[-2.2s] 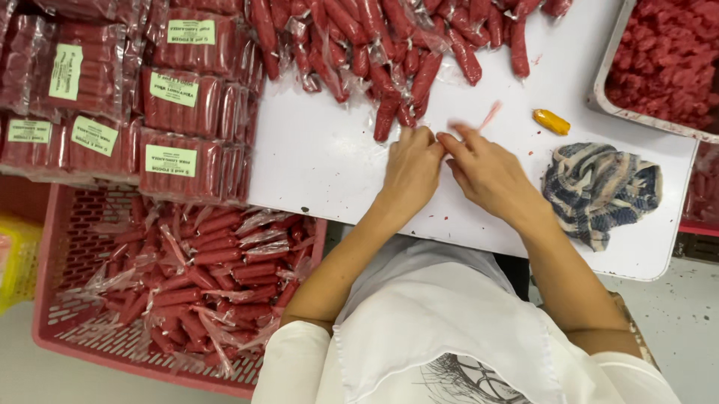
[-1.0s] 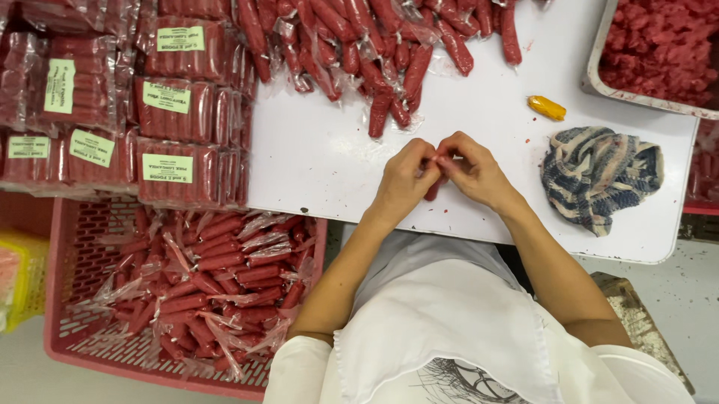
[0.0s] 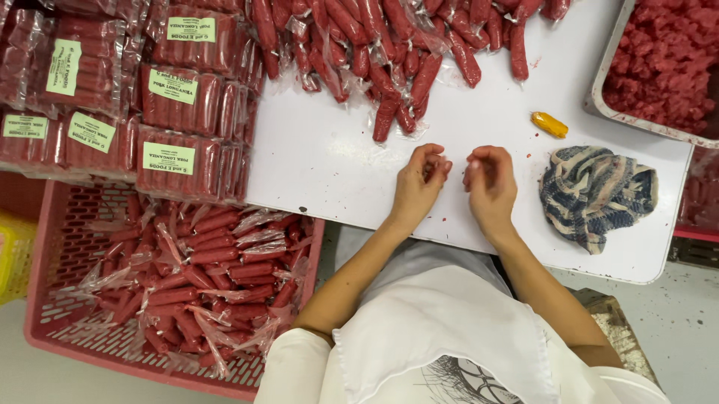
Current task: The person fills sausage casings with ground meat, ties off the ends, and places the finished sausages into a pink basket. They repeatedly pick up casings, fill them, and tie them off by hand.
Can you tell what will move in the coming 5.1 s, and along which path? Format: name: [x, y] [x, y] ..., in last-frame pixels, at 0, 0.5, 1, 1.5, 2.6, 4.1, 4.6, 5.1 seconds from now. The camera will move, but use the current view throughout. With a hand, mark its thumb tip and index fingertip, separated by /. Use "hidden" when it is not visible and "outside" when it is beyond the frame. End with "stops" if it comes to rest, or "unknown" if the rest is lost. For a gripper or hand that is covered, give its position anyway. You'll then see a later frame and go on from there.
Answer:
red sausage in clear casing: [427, 173] [386, 177] [244, 235] hidden hidden hidden hidden hidden
red sausage in clear casing: [384, 119] [384, 119] [384, 119] [448, 144] [442, 196] [448, 191] [287, 234] hidden
long red sausage in clear casing: [426, 77] [426, 77] [426, 77] [426, 77] [426, 77] [426, 77] [441, 87] [453, 110]
left hand: [447, 164]/[441, 154] [401, 165]/[407, 163] [269, 227]/[263, 223] [455, 137]/[459, 147] [446, 173]/[446, 166] [464, 177]/[464, 177] [307, 214]/[302, 218] [442, 142]/[442, 142]
right hand: [475, 161]/[476, 154] [426, 159]/[417, 163] [402, 101]/[392, 82] [469, 129]/[468, 126] [455, 177]/[449, 183] [484, 135]/[482, 139] [428, 131]/[428, 121] [453, 167]/[456, 142]

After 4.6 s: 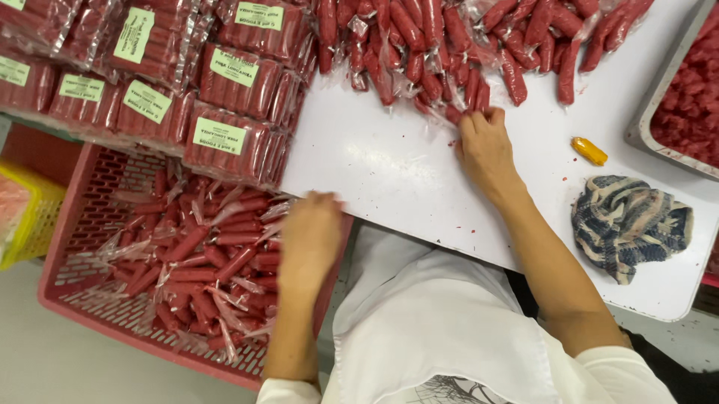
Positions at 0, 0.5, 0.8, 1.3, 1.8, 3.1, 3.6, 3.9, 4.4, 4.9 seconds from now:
red sausage in clear casing: [443, 110] [442, 131] [440, 171] [444, 183] [571, 197] [454, 164] [464, 188] [440, 189] [471, 191] [388, 190]
long red sausage in clear casing: [481, 99] [493, 121] stops
left hand: [340, 206]/[334, 210] [477, 151]/[478, 152] [450, 167]/[451, 174] [456, 159]/[467, 156] [615, 171]/[596, 177] [459, 169]/[461, 161] [465, 173]/[463, 169] [444, 168]/[444, 170] [492, 181]/[483, 184] [408, 173]/[412, 173]
right hand: [463, 140]/[465, 129] [487, 177]/[495, 152] [456, 154]/[461, 151] [480, 157]/[462, 135] [609, 176]/[624, 174] [484, 170]/[479, 178] [472, 169]/[468, 157] [457, 166]/[450, 156] [492, 165]/[486, 170] [432, 100]/[430, 108]

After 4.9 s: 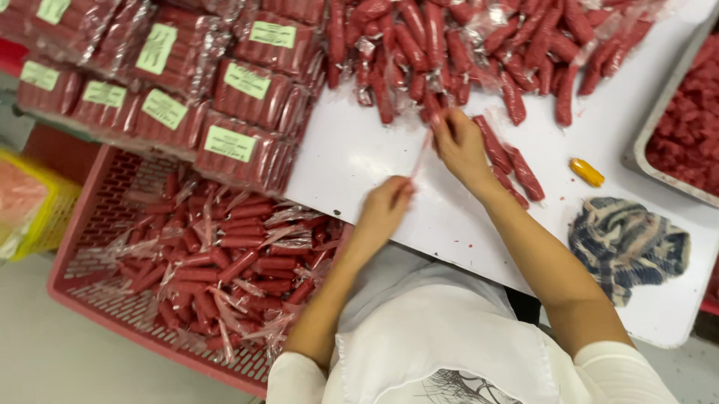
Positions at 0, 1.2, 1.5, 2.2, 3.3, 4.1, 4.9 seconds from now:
red sausage in clear casing: [433, 109] [416, 209] [444, 197] [475, 215] [474, 226] [441, 219] [469, 205]
left hand: [410, 186]/[414, 186] [433, 197]/[430, 204] [418, 202]/[414, 192] [483, 204]/[483, 198] [481, 206]/[482, 203] [452, 196]/[453, 191] [489, 196]/[489, 196]
right hand: [436, 117]/[433, 125] [422, 145]/[433, 153] [431, 197]/[436, 200] [499, 199]/[487, 201] [484, 202]/[485, 198] [458, 191]/[457, 188] [506, 177]/[503, 179]

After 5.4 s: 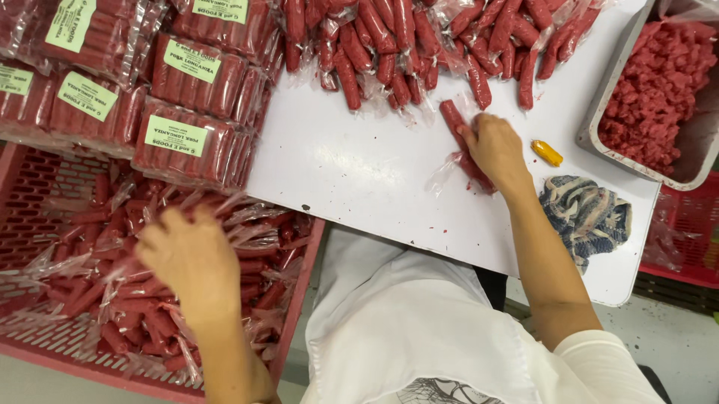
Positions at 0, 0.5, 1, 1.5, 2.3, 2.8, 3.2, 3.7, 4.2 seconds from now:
red sausage in clear casing: [490, 157] [495, 195] [409, 186] [512, 222] [435, 194] [441, 192] [454, 197] [431, 194] [441, 198]
left hand: [204, 223]/[201, 222] [509, 183]/[501, 203] [419, 167]/[428, 172] [539, 201]/[537, 212] [444, 206]/[443, 203] [448, 172]/[445, 163] [461, 177]/[460, 174] [434, 172]/[441, 172] [463, 187]/[467, 187]
right hand: [461, 128]/[477, 131] [536, 148]/[520, 151] [422, 182]/[413, 154] [567, 190]/[576, 186] [473, 179]/[465, 173] [462, 176]/[453, 177] [465, 178]/[464, 171] [442, 172]/[439, 164] [488, 149]/[488, 147]

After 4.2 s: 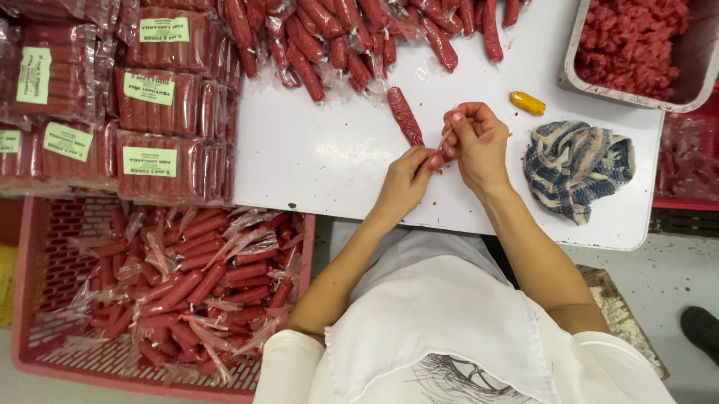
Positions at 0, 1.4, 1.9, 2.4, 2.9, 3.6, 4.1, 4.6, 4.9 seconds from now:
red sausage in clear casing: hidden [462, 163] [453, 160] [612, 199] [492, 113] [457, 109] [498, 120] [415, 124] [412, 169]
small yellow pricking tool: [527, 103] [527, 103] [527, 103] [527, 103] [527, 103] [486, 126] [534, 125] stops
left hand: [437, 158]/[442, 157] [460, 160]/[465, 160] [431, 159]/[447, 164] [556, 175]/[540, 182] [458, 85]/[462, 82] [425, 74]/[435, 71] [493, 122]/[496, 125] [431, 139]/[429, 130] [437, 143]/[437, 138]
right hand: [456, 114]/[456, 112] [507, 161]/[511, 105] [443, 154]/[444, 145] [624, 185]/[612, 172] [629, 80]/[633, 44] [499, 133]/[486, 118] [515, 131]/[505, 110] [442, 144]/[441, 145] [448, 143]/[443, 152]

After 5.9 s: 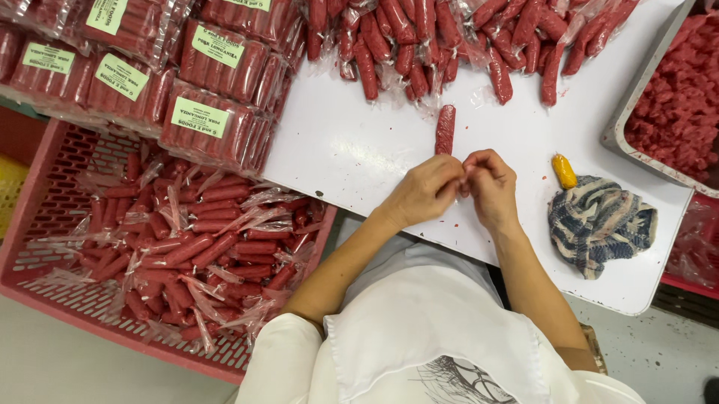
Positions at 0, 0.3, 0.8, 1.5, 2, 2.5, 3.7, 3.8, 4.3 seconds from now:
red sausage in clear casing: [449, 185] [469, 190] [245, 222] hidden hidden hidden hidden hidden hidden
long red sausage in clear casing: [445, 131] [445, 131] [445, 138] [518, 228] [483, 158] [582, 196] [479, 163] [482, 169] [483, 186]
left hand: [458, 178]/[462, 179] [485, 184]/[489, 185] [270, 204]/[265, 203] [559, 205]/[550, 225] [485, 152]/[490, 158] [628, 178]/[615, 187] [483, 169]/[485, 160] [491, 171]/[492, 166] [485, 180]/[485, 177]
right hand: [467, 167]/[465, 166] [504, 166]/[502, 170] [442, 177]/[447, 176] [589, 160]/[587, 174] [497, 157]/[501, 140] [654, 169]/[656, 165] [488, 177]/[493, 181] [500, 184]/[503, 187] [495, 180]/[496, 160]

